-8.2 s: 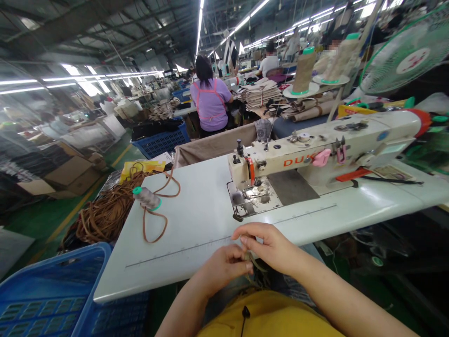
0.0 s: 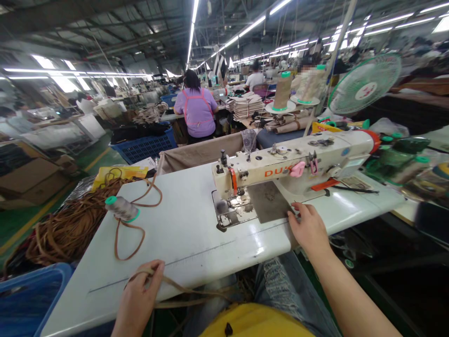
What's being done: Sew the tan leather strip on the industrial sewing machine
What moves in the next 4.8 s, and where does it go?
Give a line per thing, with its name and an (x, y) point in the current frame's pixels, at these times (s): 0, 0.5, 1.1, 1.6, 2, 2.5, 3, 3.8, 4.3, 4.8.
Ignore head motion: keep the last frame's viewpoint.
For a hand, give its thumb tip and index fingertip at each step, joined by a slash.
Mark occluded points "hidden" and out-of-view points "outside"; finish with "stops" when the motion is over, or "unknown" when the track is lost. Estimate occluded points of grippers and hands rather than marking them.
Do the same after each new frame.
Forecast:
tan leather strip: (168, 280) (167, 284) (178, 286) (171, 295) (170, 299) (172, 301) (169, 289) (168, 287) (167, 283) (167, 288)
pink-handled thread snips: (314, 164) (314, 164) (314, 164) (314, 164) (314, 164) (314, 164) (314, 164) (315, 163) (273, 211) (184, 284)
left hand: (163, 267)/(162, 265) (157, 273)/(160, 276) (170, 276)/(168, 269) (162, 276)/(165, 271) (167, 283)/(166, 274) (169, 283)/(171, 281) (155, 276)/(163, 271) (146, 270)/(157, 268) (150, 269)/(162, 263) (151, 276)/(166, 270)
right hand: (290, 211)/(290, 204) (291, 212)/(290, 207) (266, 221)/(262, 216) (266, 223)/(261, 218) (265, 223)/(260, 219) (266, 215)/(263, 212) (282, 194)/(288, 188) (304, 171)/(310, 166) (269, 217)/(267, 218) (185, 279)/(195, 288)

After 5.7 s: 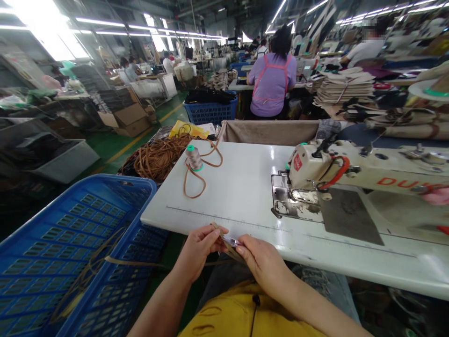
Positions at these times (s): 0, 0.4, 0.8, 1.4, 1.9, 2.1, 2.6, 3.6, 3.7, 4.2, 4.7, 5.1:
tan leather strip: (226, 244) (232, 243) (236, 243) (239, 244) (239, 244) (239, 244) (241, 247) (243, 243) (244, 247) (243, 240) (242, 239) (248, 243)
pink-handled thread snips: (237, 243) (253, 243) (256, 248) (251, 241) (251, 242) (251, 242) (252, 244) (255, 249) (260, 243) (256, 248) (275, 239) (268, 247)
left hand: (223, 228)/(228, 231) (231, 231)/(235, 234) (225, 222)/(227, 226) (224, 218)/(227, 228) (227, 218)/(230, 227) (228, 218)/(230, 228) (230, 219)/(233, 228) (238, 223)/(239, 234) (239, 223)/(241, 235) (240, 222)/(240, 232) (239, 222)/(241, 227) (249, 228)/(246, 225)
right hand: (238, 244)/(241, 255) (236, 247)/(249, 249) (244, 250)/(250, 255) (248, 246)/(249, 251) (249, 247)/(249, 243) (250, 247)/(249, 243) (250, 248)/(250, 246) (250, 251)/(254, 257) (255, 245)/(255, 253) (252, 249)/(259, 259) (261, 239)/(270, 249) (253, 245)/(252, 245)

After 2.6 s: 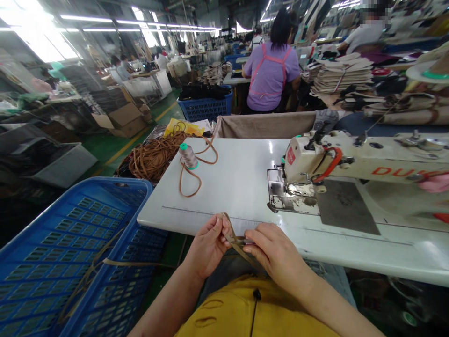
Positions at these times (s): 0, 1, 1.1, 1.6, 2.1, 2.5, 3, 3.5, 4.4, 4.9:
tan leather strip: (235, 243) (237, 240) (238, 244) (236, 237) (236, 236) (243, 239) (245, 240) (239, 232) (241, 232) (244, 234)
pink-handled thread snips: (245, 241) (247, 246) (252, 239) (249, 245) (267, 235) (261, 243) (265, 248) (274, 249) (295, 259) (302, 263)
left hand: (223, 216)/(227, 226) (232, 220)/(233, 231) (233, 220)/(235, 232) (234, 219)/(234, 229) (233, 219)/(235, 224) (242, 225)/(241, 221) (239, 222)/(237, 219) (219, 208)/(214, 206) (203, 202)/(201, 200) (201, 202)/(200, 199)
right hand: (245, 244)/(245, 242) (244, 247)/(248, 253) (249, 242)/(250, 249) (246, 246)/(254, 255) (255, 235)/(265, 244) (248, 241)/(247, 241) (249, 247)/(255, 259) (258, 252)/(261, 262) (277, 263)/(281, 271) (284, 266)/(288, 275)

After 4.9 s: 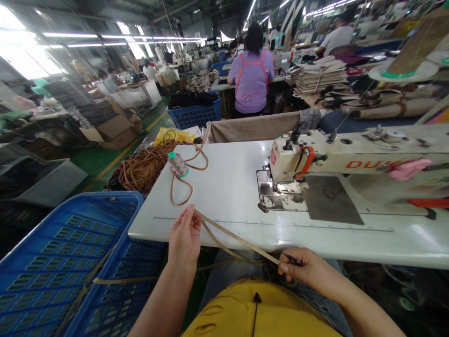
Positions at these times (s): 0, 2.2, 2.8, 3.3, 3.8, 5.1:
tan leather strip: (235, 237) (295, 268) (255, 255) (246, 260) (234, 265) hidden
pink-handled thread snips: (293, 260) (355, 268) (317, 252) (322, 264) (323, 257) (312, 241)
left hand: (192, 208)/(190, 206) (198, 259)/(199, 253) (225, 263)/(224, 271) (201, 270)/(198, 278) (203, 265)/(204, 262) (221, 206)/(216, 191)
right hand: (275, 264)/(281, 273) (325, 266)/(322, 262) (293, 243)/(288, 245) (298, 255)/(300, 263) (301, 245)/(301, 254) (293, 233)/(296, 245)

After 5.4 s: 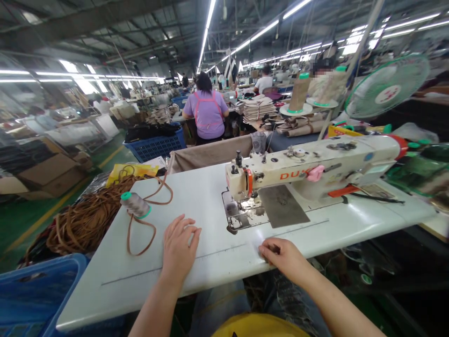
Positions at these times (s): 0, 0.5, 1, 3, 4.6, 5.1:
pink-handled thread snips: (274, 249) (274, 251) (272, 252) (238, 217) hidden hidden
left hand: (198, 230)/(198, 230) (241, 190)/(244, 180) (243, 190)/(245, 194) unknown
right hand: (259, 246)/(268, 259) (259, 248)/(264, 258) (261, 250)/(265, 260) (223, 214)/(219, 201) (252, 303)/(248, 299) (252, 296)/(248, 296)

